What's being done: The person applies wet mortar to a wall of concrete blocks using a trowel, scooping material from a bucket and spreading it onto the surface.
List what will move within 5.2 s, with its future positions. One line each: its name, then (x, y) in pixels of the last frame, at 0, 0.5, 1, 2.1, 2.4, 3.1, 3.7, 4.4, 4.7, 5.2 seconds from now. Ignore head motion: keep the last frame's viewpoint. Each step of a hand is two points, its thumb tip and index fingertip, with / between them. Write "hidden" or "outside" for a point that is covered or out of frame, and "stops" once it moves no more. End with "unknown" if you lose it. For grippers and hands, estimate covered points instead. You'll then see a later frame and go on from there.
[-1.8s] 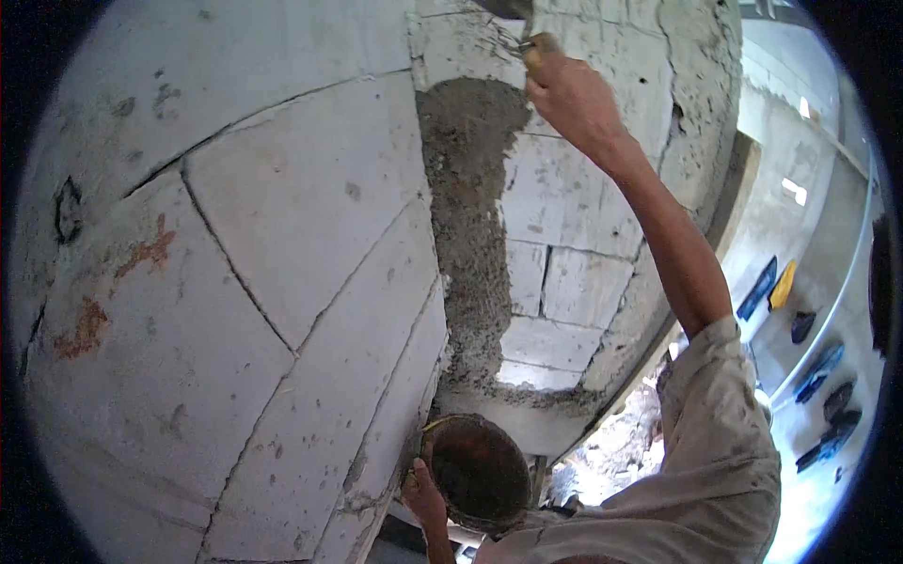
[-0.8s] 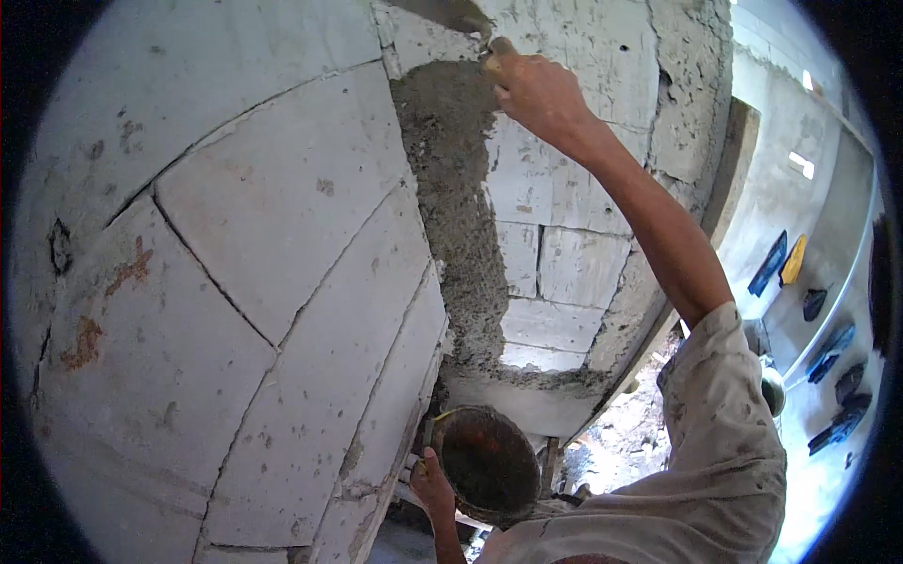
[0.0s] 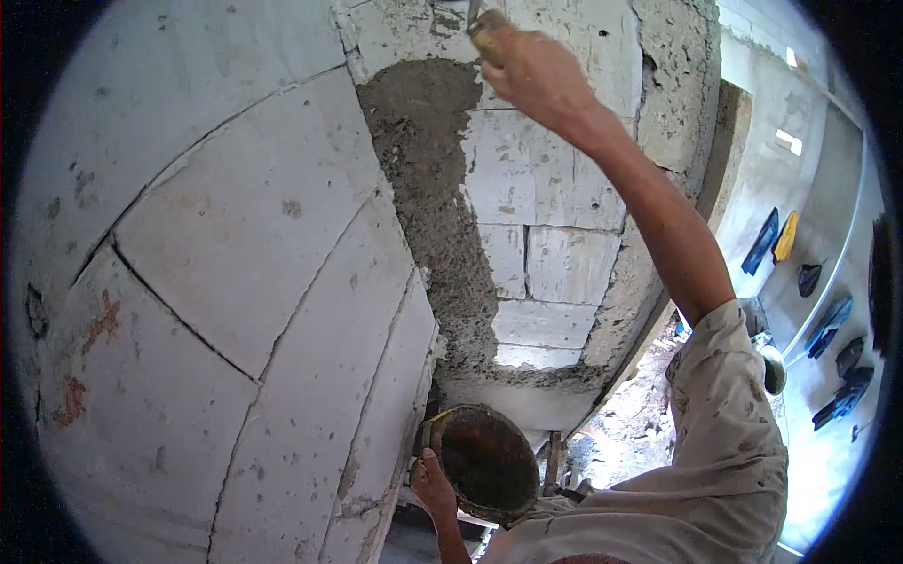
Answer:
steel trowel with wooden handle: (476, 14) (549, 219) (564, 409) (517, 425) hidden (740, 402) (562, 393) (529, 389) (524, 410) (540, 395)
mortar-caked orange bucket: (480, 462) (487, 468) (522, 428) (481, 450) (476, 462) (487, 454) (551, 414) (518, 410) (518, 401) (524, 398)
left hand: (425, 449)/(434, 476) (432, 454)/(440, 468) (475, 399)/(464, 434) (399, 446)/(402, 442) (400, 456)/(405, 457) (441, 435)/(434, 442) (498, 377)/(485, 411) (452, 377)/(438, 410) (452, 370)/(440, 405) (485, 379)/(466, 419)
right hand: (490, 59)/(488, 40) (585, 301)/(595, 279) (595, 437)/(592, 419) (588, 423)/(572, 399) (632, 486)/(499, 399) (737, 405)/(731, 392) (583, 431)/(576, 406) (566, 418)/(556, 397) (561, 432)/(555, 417) (575, 408)/(576, 395)

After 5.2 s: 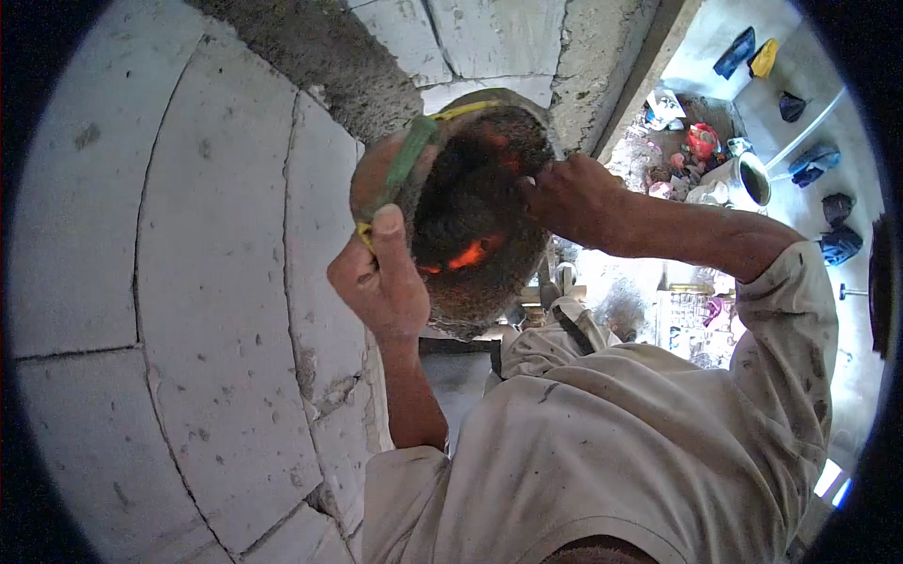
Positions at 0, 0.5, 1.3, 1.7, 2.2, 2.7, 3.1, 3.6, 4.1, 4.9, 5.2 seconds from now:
steel trowel with wooden handle: (497, 195) (484, 274) (435, 261) hidden hidden (591, 252) (515, 299) (513, 322) (524, 205) (507, 259) (483, 269)
mortar-caked orange bucket: (459, 211) (462, 244) (417, 283) (420, 290) (449, 292) (458, 303) (462, 279) (448, 263) (466, 266) (489, 221) (486, 235)
left hand: (385, 199)/(386, 262) (359, 241)/(373, 288) (308, 336)/(329, 314) (322, 350)/(335, 342) (374, 313)/(371, 311) (440, 277)/(441, 285) (411, 274)/(428, 292) (398, 286)/(414, 290) (409, 256)/(429, 282) (438, 189)/(433, 238) (391, 221)/(403, 260)
right hand: (547, 206)/(545, 189) (535, 284)/(523, 249) (557, 218)/(501, 181) unknown

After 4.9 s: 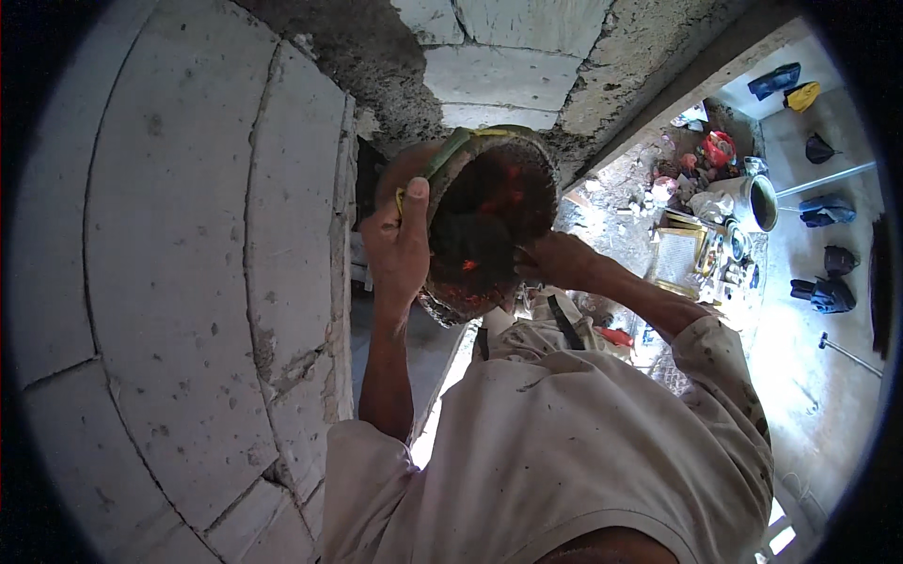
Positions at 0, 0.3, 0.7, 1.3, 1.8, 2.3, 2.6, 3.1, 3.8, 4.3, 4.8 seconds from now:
steel trowel with wooden handle: (491, 247) (463, 257) (473, 255) hidden hidden (557, 205) (499, 119) (448, 173) (430, 172) (450, 177) (480, 126)
mortar-caked orange bucket: (473, 221) (468, 232) (438, 231) (407, 293) (437, 269) (465, 193) (458, 200) (448, 224) (417, 215) (405, 212) (404, 217)
left hand: (418, 178)/(407, 231) (362, 205)/(373, 247) (305, 247)/(341, 229) (305, 331)/(330, 324) (332, 272)/(353, 265) (344, 169)/(356, 206) (294, 184)/(313, 243) (285, 220)/(301, 270) (267, 219)/(299, 263) (279, 237)/(310, 280) (297, 239)/(314, 286)
right hand: (525, 265)/(527, 247) (515, 292)/(508, 260) (544, 265)/(533, 233) unknown

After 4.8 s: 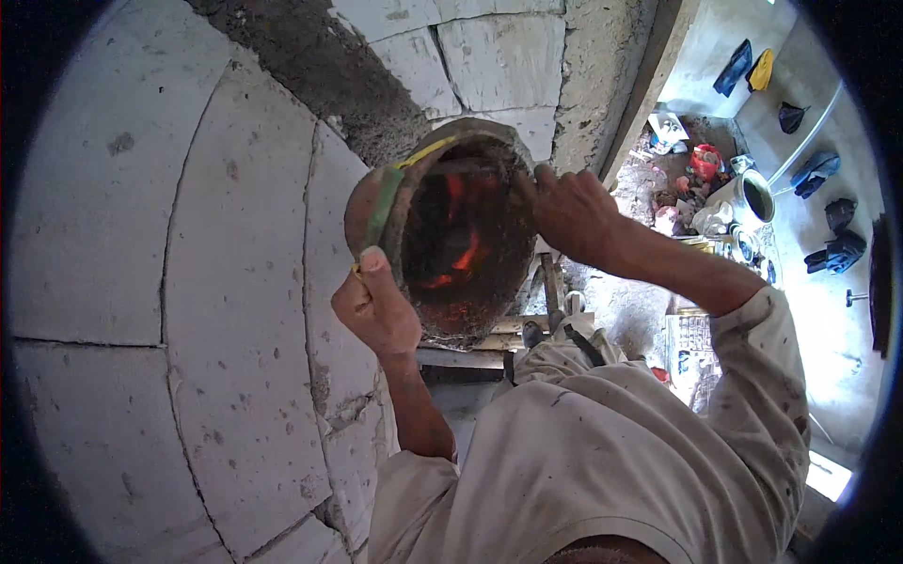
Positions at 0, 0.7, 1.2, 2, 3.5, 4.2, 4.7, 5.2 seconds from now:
steel trowel with wooden handle: (487, 173) (462, 305) (427, 269) hidden (510, 223) (475, 225) hidden (543, 224)
mortar-caked orange bucket: (446, 230) (456, 266) (416, 280) (447, 339) (469, 211) (437, 252) (475, 271) (487, 299)
left hand: (368, 247)/(376, 297) (353, 275)/(372, 278) (305, 359)/(319, 336) (362, 387)/(374, 378) (428, 216)/(419, 268) (337, 289)/(356, 271) (387, 286)/(413, 301) (412, 297)/(422, 301)
right hand: (537, 216)/(524, 190) (521, 328)/(513, 314) (530, 275)/(495, 234) outside (546, 249)/(533, 221) (557, 226)/(513, 257) unknown

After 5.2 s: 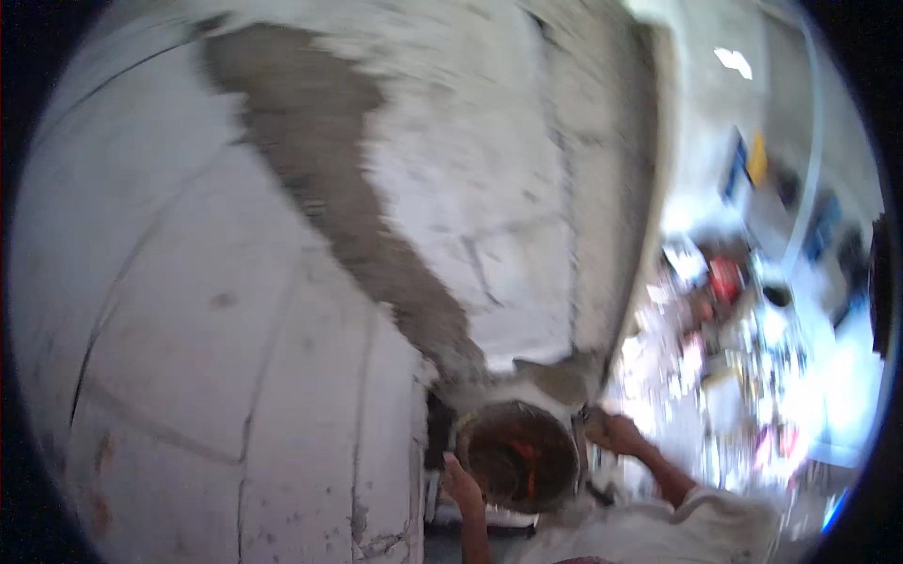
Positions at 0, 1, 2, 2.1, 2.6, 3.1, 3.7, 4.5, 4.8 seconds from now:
steel trowel with wooden handle: (564, 388) hidden (758, 67) (730, 18) hidden hidden hidden hidden hidden
mortar-caked orange bucket: (515, 455) (647, 405) (661, 415) (661, 415) (661, 415) (661, 415) hidden hidden hidden
left hand: (447, 454)/(455, 458) (670, 394)/(662, 397) unknown
right hand: (586, 437)/(593, 410) (655, 461)/(661, 461) (768, 150)/(768, 127) (748, 86)/(741, 70) unknown

